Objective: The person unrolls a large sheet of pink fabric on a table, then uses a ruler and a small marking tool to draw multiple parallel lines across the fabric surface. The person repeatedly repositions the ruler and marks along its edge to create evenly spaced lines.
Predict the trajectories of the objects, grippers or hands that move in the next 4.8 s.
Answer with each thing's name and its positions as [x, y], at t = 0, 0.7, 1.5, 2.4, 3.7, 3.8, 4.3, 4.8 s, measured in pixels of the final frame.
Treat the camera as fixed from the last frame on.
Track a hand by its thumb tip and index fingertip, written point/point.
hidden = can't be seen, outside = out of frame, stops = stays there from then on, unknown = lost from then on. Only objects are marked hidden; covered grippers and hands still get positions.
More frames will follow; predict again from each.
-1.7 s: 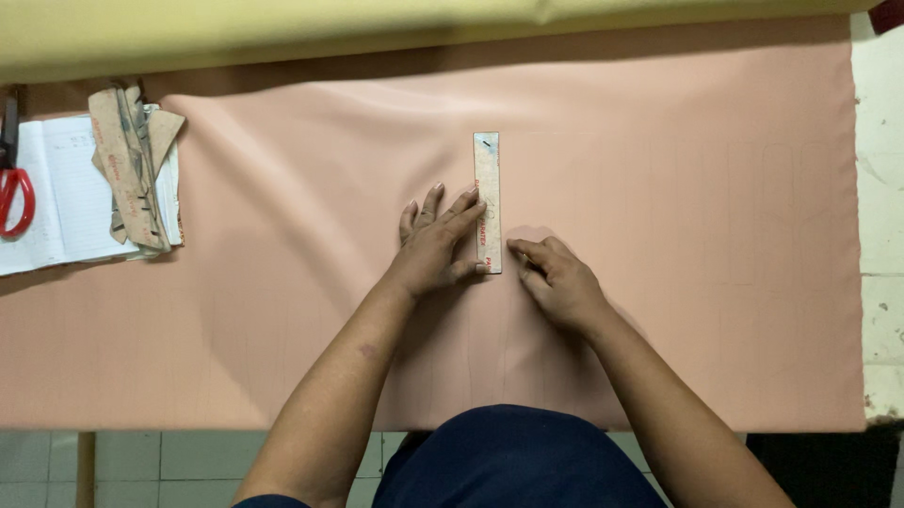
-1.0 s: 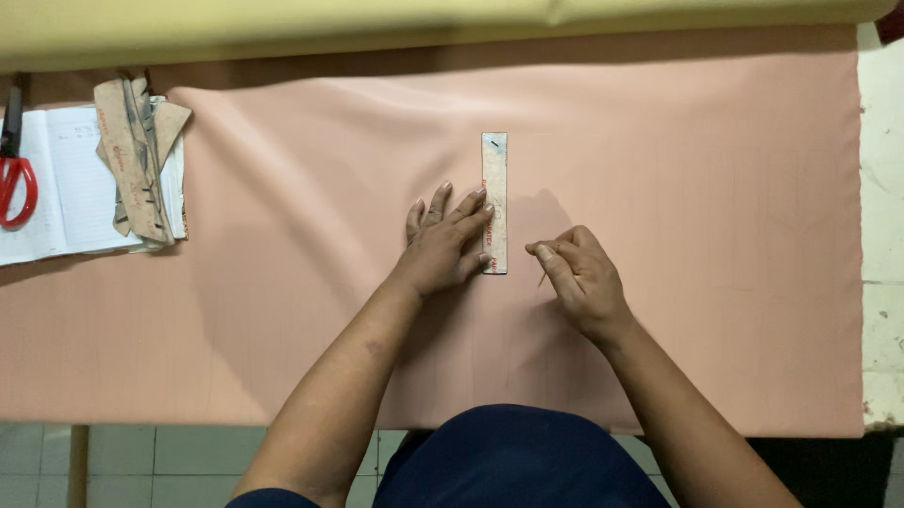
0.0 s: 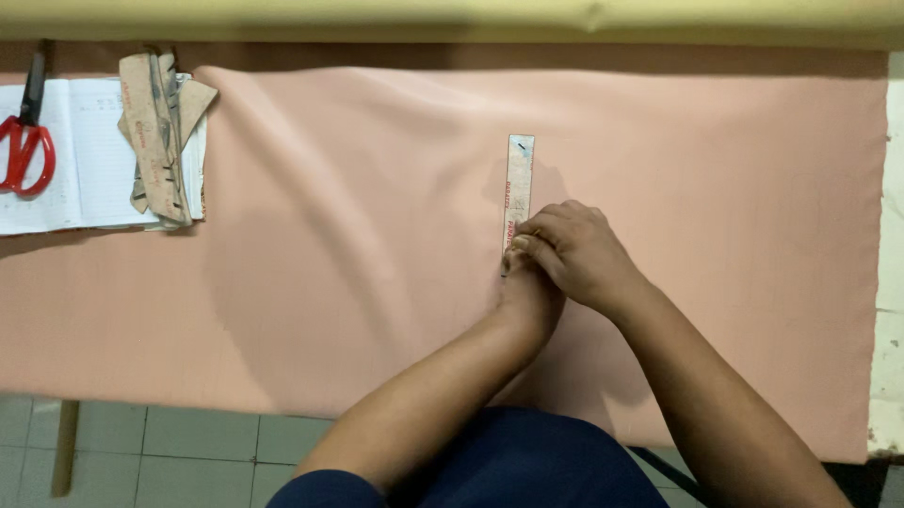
cardboard ruler strip with red print: [518, 206] [519, 209] [520, 207] [509, 191] [488, 206] stops
thin yellow marking tool: [514, 243] [508, 192] hidden [532, 249] [519, 249] [518, 250] [529, 246] [504, 271]
left hand: [540, 284]/[538, 260] [542, 265]/[547, 246] [543, 229]/[536, 208] [490, 249]/[487, 193] [477, 269]/[486, 209] stops
right hand: [523, 237]/[524, 231] [505, 188]/[513, 189] [548, 113]/[551, 113] [519, 249]/[524, 240] [515, 258]/[505, 238] [515, 260]/[504, 239] [521, 251]/[516, 236] [509, 280]/[502, 270]

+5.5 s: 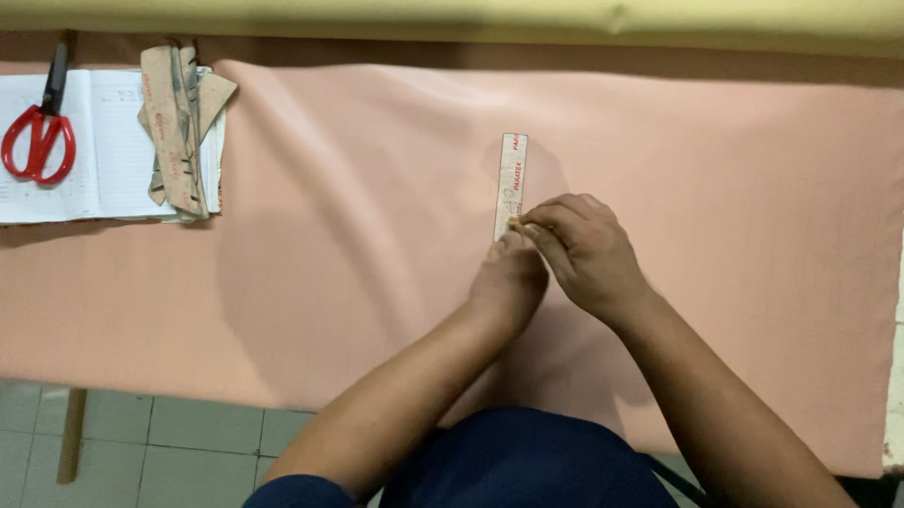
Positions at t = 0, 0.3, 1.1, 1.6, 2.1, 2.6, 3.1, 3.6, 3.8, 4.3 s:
cardboard ruler strip with red print: [508, 205] [512, 204] [511, 204] [511, 204] [490, 206] stops
thin yellow marking tool: [516, 223] [493, 250] [507, 123] [522, 179] [535, 230] [529, 238] [527, 241] [529, 243] [530, 243] [540, 237]
left hand: [530, 266]/[525, 237] [541, 303]/[545, 280] [528, 225]/[511, 176] [519, 233]/[524, 217] [475, 250]/[479, 194] stops
right hand: [530, 229]/[529, 222] [491, 257]/[493, 253] [505, 121]/[514, 128] [562, 109]/[563, 114] [524, 236]/[514, 226] [517, 245]/[507, 230] [516, 252]/[501, 232] [518, 254]/[505, 232] [518, 255]/[505, 233] [523, 245]/[508, 230]

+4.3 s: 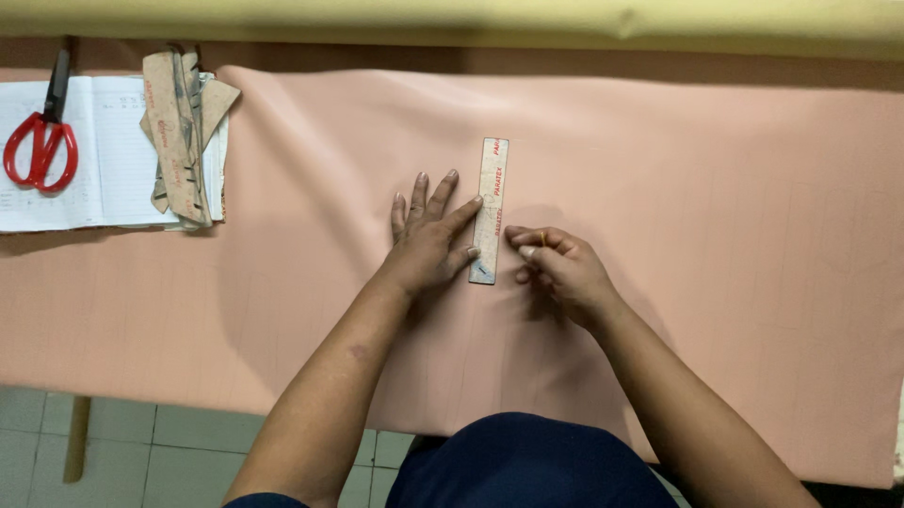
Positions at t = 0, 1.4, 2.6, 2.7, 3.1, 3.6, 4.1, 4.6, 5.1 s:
thin yellow marking tool: [544, 241] [478, 248] [504, 126] [517, 118] hidden hidden hidden hidden hidden
left hand: [476, 257]/[480, 202] [527, 276]/[532, 247] [511, 220]/[486, 174] [510, 225]/[495, 190] [498, 226]/[499, 213] [479, 301]/[485, 265] [428, 328]/[411, 293] [424, 331]/[407, 294] [428, 339]/[410, 300]
right hand: [527, 249]/[512, 234] [470, 255]/[473, 250] [504, 123]/[508, 125] [520, 114]/[525, 115] [610, 290]/[621, 265] [622, 306]/[639, 279] [734, 390]/[727, 383] [700, 380]/[697, 368] [654, 358]/[663, 334]

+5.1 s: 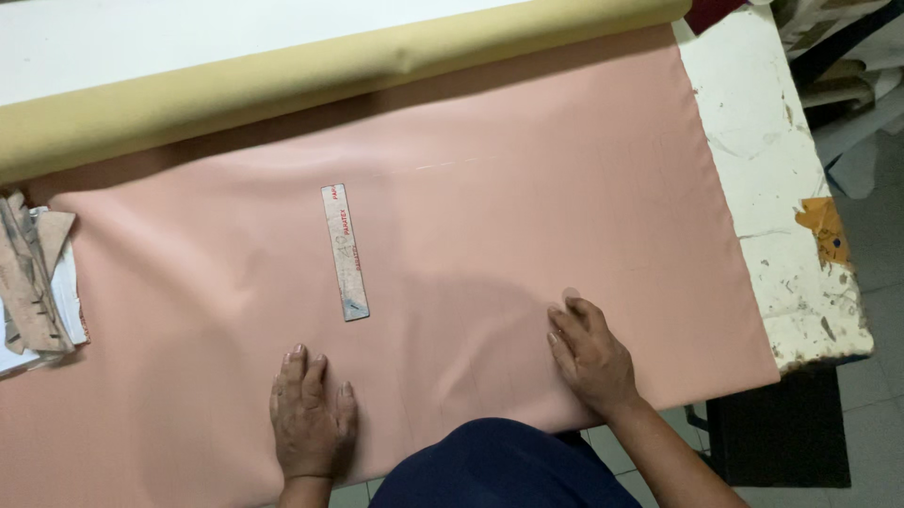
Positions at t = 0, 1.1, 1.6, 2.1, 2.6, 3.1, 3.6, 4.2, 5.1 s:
cardboard ruler strip with red print: [345, 253] [345, 253] [345, 253] [345, 253] [345, 253] [345, 253] [352, 250] [321, 259] [329, 258]
left hand: [344, 387]/[316, 356] [347, 390]/[319, 359] [349, 389]/[322, 358] [350, 389]/[326, 357] [352, 387]/[326, 356] [355, 384]/[330, 353] [383, 345]/[375, 308] [337, 306]/[336, 264] [349, 318]/[339, 263]
right hand: [554, 336]/[555, 311] [592, 274]/[599, 254] [559, 275]/[565, 250] [518, 282]/[523, 255] [479, 289]/[483, 259] [434, 298]/[436, 269] [399, 303]/[398, 268] [404, 305]/[406, 271] [403, 312]/[407, 280]

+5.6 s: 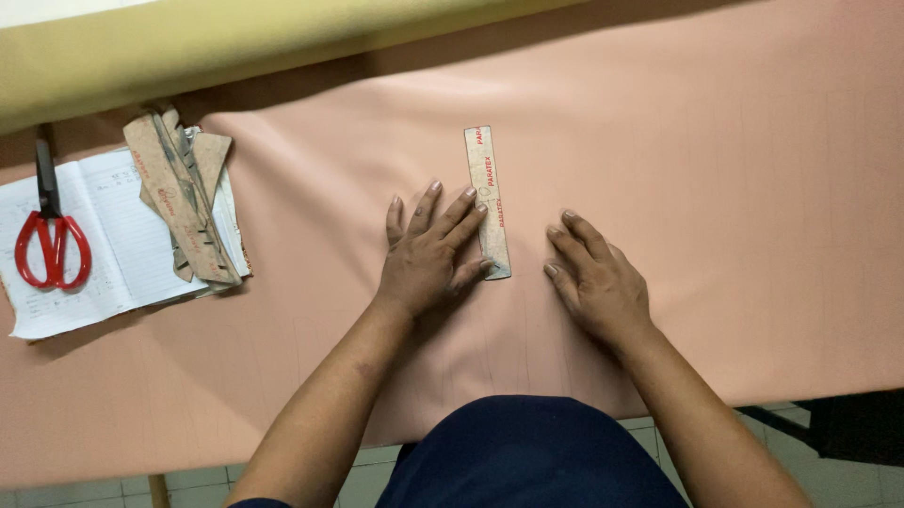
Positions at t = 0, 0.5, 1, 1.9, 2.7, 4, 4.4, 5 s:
cardboard ruler strip with red print: [487, 203] [487, 202] [488, 201] [490, 201] [503, 199] [476, 207] [466, 209] [466, 207]
thin yellow marking tool: hidden hidden [547, 287] [556, 263] [488, 226] [527, 217] [518, 225] [541, 225]
left hand: [489, 266]/[481, 207] [491, 262]/[485, 208] [489, 264]/[483, 208] [490, 261]/[484, 210] [540, 292]/[538, 271] [473, 257]/[459, 198] [462, 261]/[456, 203] [463, 259]/[457, 202]
right hand: [549, 267]/[554, 232] [547, 267]/[553, 231] [558, 260]/[547, 254] [546, 266]/[542, 258] [484, 232]/[490, 230] [516, 224]/[505, 216] [507, 236]/[491, 227] [525, 233]/[514, 220]

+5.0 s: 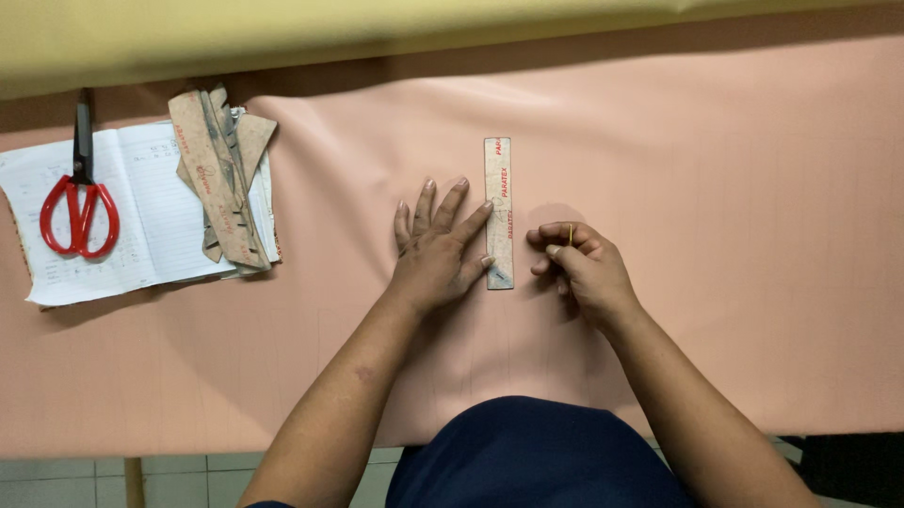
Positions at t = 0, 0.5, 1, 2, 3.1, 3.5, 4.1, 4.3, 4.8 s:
thin yellow marking tool: [571, 238] [552, 250] [547, 243] [536, 230] [527, 245] [544, 268] [507, 290] [528, 291] [489, 266]
left hand: [489, 264]/[489, 208] [486, 267]/[487, 209] [524, 311]/[535, 275] [491, 275]/[489, 208] [490, 277]/[491, 216] [491, 277]/[491, 215] [493, 277]/[492, 215] [490, 275]/[491, 216] [542, 310]/[542, 290]
right hand: [554, 244]/[543, 231] [540, 263]/[520, 251] [536, 246]/[503, 223] [523, 236]/[519, 222] [526, 257]/[515, 233] [547, 245]/[532, 246] [518, 301]/[507, 289] [526, 299]/[526, 292] [487, 271]/[489, 267]

